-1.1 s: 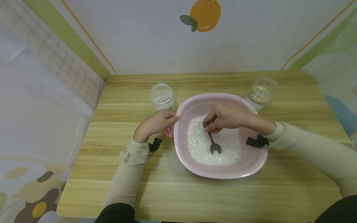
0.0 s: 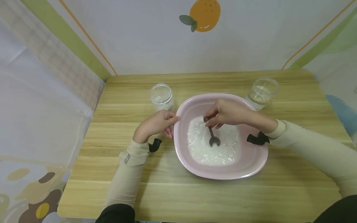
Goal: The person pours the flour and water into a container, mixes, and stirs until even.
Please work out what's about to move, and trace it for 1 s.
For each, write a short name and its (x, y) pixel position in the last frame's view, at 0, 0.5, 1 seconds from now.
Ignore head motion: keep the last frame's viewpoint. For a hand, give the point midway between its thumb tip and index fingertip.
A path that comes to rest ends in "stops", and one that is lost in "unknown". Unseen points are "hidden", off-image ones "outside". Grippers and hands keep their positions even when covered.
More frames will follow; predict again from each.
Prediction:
small dark brown spoon: (211, 133) (201, 119) (224, 114)
right hand: (204, 125) (197, 114) (213, 107)

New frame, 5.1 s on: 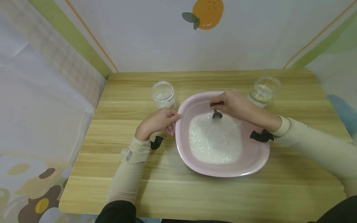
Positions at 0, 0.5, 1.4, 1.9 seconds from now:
small dark brown spoon: (215, 111) (234, 123) (201, 120) (224, 110)
right hand: (208, 108) (224, 118) (197, 114) (215, 104)

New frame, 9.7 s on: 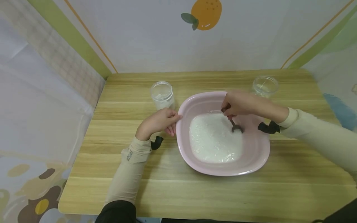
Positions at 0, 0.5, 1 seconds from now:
small dark brown spoon: (232, 122) (222, 133) (214, 117)
right hand: (223, 116) (215, 127) (205, 110)

